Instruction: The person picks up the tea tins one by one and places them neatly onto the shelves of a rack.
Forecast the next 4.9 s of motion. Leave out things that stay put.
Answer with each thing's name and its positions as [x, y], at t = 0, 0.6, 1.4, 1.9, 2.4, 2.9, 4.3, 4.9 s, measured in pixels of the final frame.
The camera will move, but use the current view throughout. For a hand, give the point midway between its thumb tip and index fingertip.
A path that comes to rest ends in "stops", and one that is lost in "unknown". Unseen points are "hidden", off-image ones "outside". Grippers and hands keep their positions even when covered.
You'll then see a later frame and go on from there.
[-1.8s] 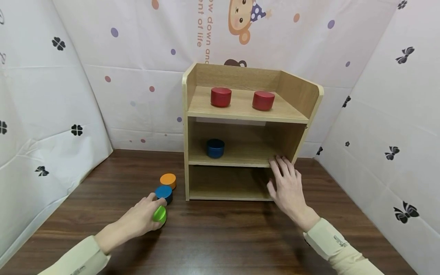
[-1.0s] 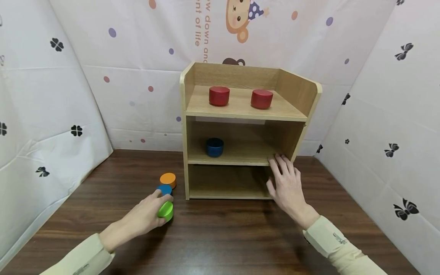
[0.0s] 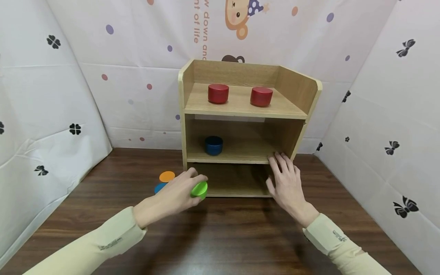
green round tea tin: [199, 190] [223, 173] [251, 148] [256, 145] stops
left hand: [205, 192] [230, 172] [258, 147] [262, 143] [262, 143] [261, 147] [173, 178] [168, 190]

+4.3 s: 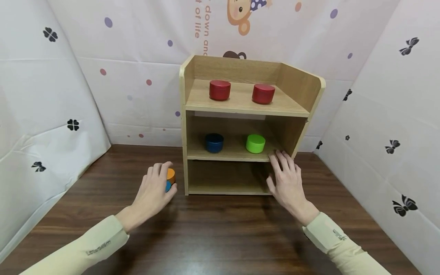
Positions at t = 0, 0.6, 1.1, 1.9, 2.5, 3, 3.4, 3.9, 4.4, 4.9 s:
blue round tea tin: [166, 187] [166, 187] [166, 188] [173, 192] [194, 192] [210, 182] [215, 180] stops
left hand: [173, 175] [168, 188] [167, 188] [175, 192] [198, 192] [214, 182] [218, 179] [218, 178] [220, 178] [222, 179]

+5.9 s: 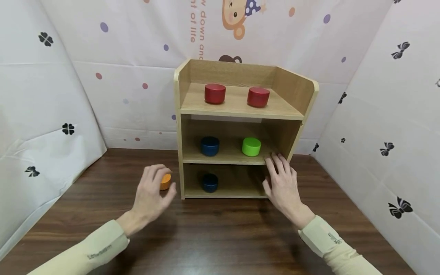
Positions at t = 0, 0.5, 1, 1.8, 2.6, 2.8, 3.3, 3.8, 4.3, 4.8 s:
orange round tea tin: [164, 181] [164, 181] [164, 179] [163, 183] [163, 193] [166, 196] [181, 199] [216, 196] [238, 183] [244, 182]
left hand: [172, 180] [168, 179] [168, 179] [167, 182] [170, 194] [173, 198] [189, 201] [224, 198] [245, 184] [252, 184]

